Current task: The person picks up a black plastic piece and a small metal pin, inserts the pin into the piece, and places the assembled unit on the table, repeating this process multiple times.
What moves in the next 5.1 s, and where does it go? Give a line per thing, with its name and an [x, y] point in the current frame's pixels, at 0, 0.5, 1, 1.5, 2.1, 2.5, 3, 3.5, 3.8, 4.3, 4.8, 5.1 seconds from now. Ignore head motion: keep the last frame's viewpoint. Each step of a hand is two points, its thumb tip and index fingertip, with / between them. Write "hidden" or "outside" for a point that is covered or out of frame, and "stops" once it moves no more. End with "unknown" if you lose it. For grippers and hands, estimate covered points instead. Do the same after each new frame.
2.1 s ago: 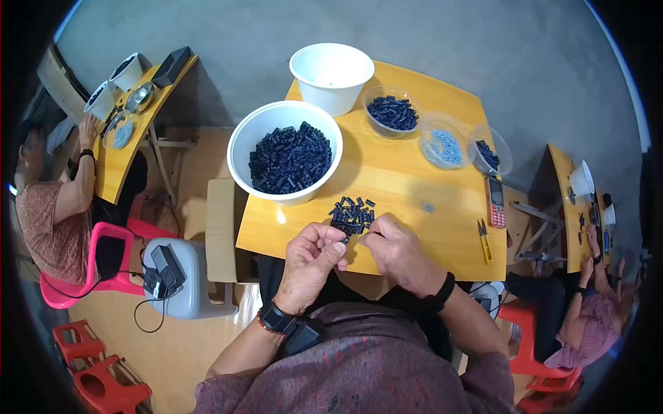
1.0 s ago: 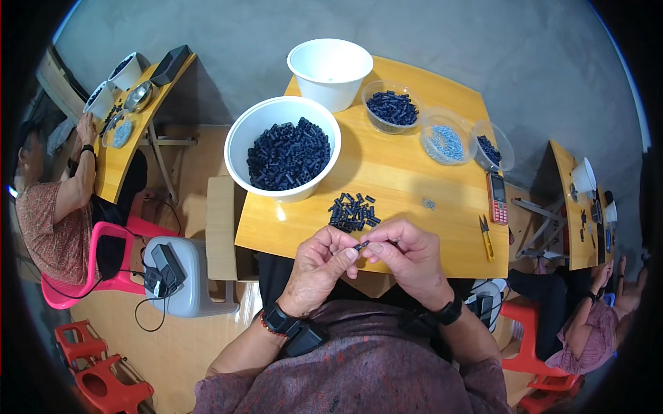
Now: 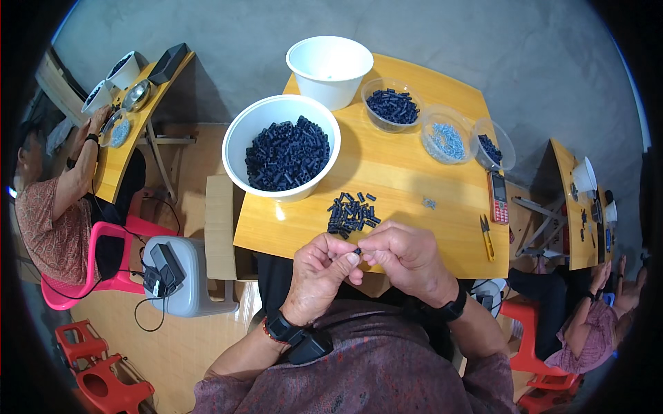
black plastic piece with pin: [355, 253] [353, 249] [359, 255] [278, 234] [206, 210] hidden hidden hidden hidden hidden hidden hidden
black plastic piece: [359, 249] [358, 245] [362, 255] [278, 232] [204, 205] hidden hidden hidden hidden hidden hidden hidden
black plastic piece: hidden hidden hidden hidden hidden hidden [381, 242] [364, 265] [358, 260] [350, 250] stops
left hand: [354, 253]/[352, 251] [351, 251]/[351, 248] [352, 254]/[356, 252] [361, 266]/[363, 267] [210, 210]/[202, 211] [219, 215]/[199, 209] [350, 253]/[341, 235] [359, 265]/[353, 264] [350, 249]/[352, 250] stops
right hand: [376, 248]/[365, 248] [369, 256]/[359, 246] [360, 271]/[368, 256] [363, 278]/[369, 267] [380, 234]/[378, 229] [381, 239]/[381, 236] [387, 245]/[387, 239] [375, 263]/[373, 259] [433, 209]/[433, 206] [431, 210]/[432, 207] [427, 215]/[426, 212] [446, 198]/[442, 190]

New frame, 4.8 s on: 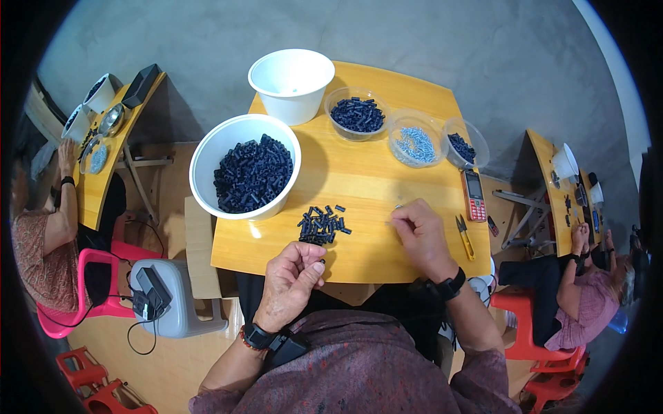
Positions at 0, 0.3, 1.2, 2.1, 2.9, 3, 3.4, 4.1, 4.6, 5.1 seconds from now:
black plastic piece: [322, 261] [322, 262] [321, 259] [320, 261] [327, 264] [327, 264] [328, 266] [329, 264] [315, 256] [258, 234]
bunch of small metal pins: [401, 209] [401, 209] [390, 219] stops
small metal pin: hidden hidden hidden hidden [332, 262] [332, 261] [332, 262] [332, 264] [293, 247] [257, 230]
left hand: [322, 263]/[322, 258] [321, 264]/[323, 261] [321, 261]/[322, 259] [320, 262]/[320, 258] [324, 264]/[326, 261] [325, 266]/[325, 261] [327, 269]/[324, 266] [327, 266]/[325, 262] [313, 259]/[310, 256] [258, 237]/[256, 231]
right hand: [399, 221]/[398, 219] [418, 203]/[413, 195] [401, 220]/[393, 213] [394, 233]/[393, 230] [340, 262]/[335, 254] [340, 261]/[335, 252] [343, 277]/[335, 263] [342, 269]/[339, 263] [357, 263]/[353, 257] [337, 246]/[332, 240]

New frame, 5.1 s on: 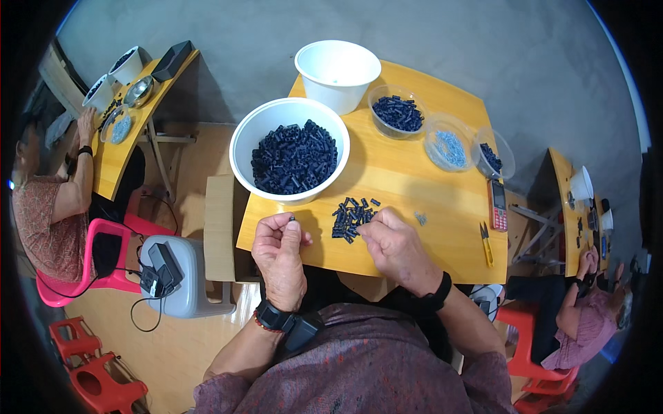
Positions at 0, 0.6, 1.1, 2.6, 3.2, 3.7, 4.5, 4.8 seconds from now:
black plastic piece: [292, 218] [300, 219] [321, 226] [360, 258] stops
black plastic piece: hidden hidden [390, 220] [365, 251] [366, 251] [365, 257] stops
small metal pin: [291, 214] [300, 216] [321, 222] hidden hidden hidden hidden hidden
left hand: [292, 222]/[289, 216] [301, 223]/[297, 217] [321, 228]/[316, 221] [354, 259]/[359, 258] [353, 258]/[361, 256] unknown
right hand: [368, 238]/[365, 232] [372, 241]/[368, 238] [399, 218]/[396, 212] [373, 252]/[366, 245] [372, 249]/[368, 246] [372, 255]/[367, 252] [374, 262]/[372, 252] [370, 258]/[371, 253]

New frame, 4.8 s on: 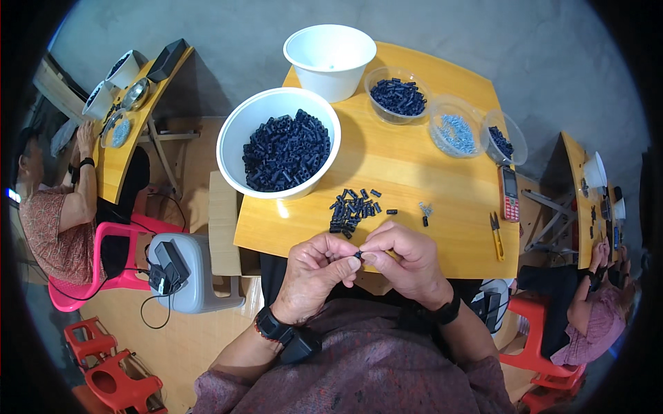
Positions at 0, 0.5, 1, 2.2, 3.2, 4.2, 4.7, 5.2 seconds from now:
black plastic piece: [425, 221] [425, 221] [425, 221] [424, 223] [370, 261] [366, 257] [362, 256] [361, 254]
black plastic piece: [392, 211] [392, 211] [392, 211] [392, 211] [392, 211] [392, 211] [377, 230] hidden
left hand: [355, 259]/[354, 254] [353, 261]/[357, 255] [356, 265]/[358, 265] [202, 221]/[196, 215] [366, 262]/[366, 258] [362, 260]/[366, 254] [359, 257]/[364, 255] [357, 255]/[358, 252]
right hand: [368, 255]/[369, 250] [364, 276]/[366, 251] [359, 275]/[363, 256] [429, 228]/[433, 229] [443, 221]/[442, 215] [409, 190]/[403, 177] [387, 235]/[382, 225] [458, 215]/[456, 208]

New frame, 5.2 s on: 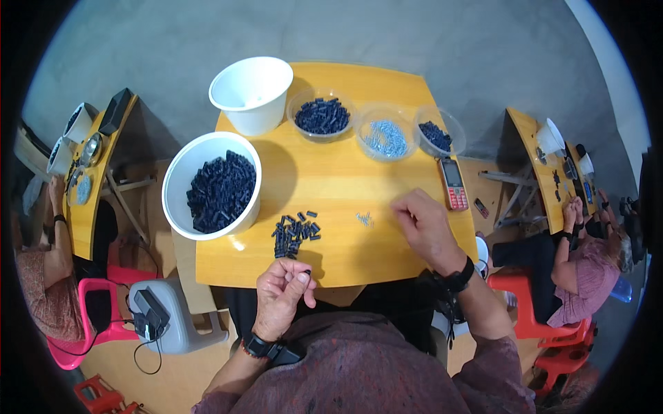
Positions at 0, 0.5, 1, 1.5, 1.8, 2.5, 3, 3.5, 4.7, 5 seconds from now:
small metal pin: hidden hidden hidden [330, 264] [317, 272] [315, 272] hidden hidden hidden hidden
right hand: [397, 218]/[393, 212] [382, 230]/[378, 229] [382, 226]/[385, 220] [341, 262]/[335, 256] [324, 272]/[319, 263] [321, 273]/[317, 265] [325, 276]/[320, 271] [324, 279]/[313, 275] [327, 238]/[328, 234] [317, 222]/[319, 221]

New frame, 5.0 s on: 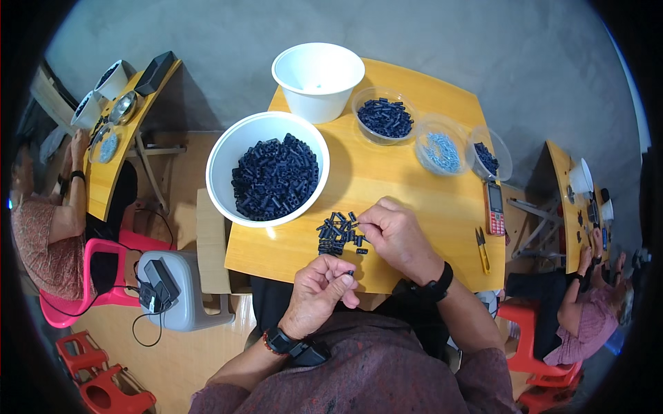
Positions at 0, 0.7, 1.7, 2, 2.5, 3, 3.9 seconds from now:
black plastic piece: [355, 225] [364, 253] [356, 274] [355, 276] [357, 275] [360, 278] hidden
left hand: [349, 276]/[350, 269] [350, 277]/[350, 269] [351, 280]/[352, 276] [350, 280]/[349, 280] [350, 281]/[352, 279] [354, 284]/[357, 282] [344, 284]/[346, 286]
right hand: [366, 225]/[367, 224] [371, 256]/[372, 252] [363, 276]/[365, 270] [363, 278]/[363, 273] [366, 281]/[361, 274] [358, 296]/[366, 281] [346, 298]/[351, 281]

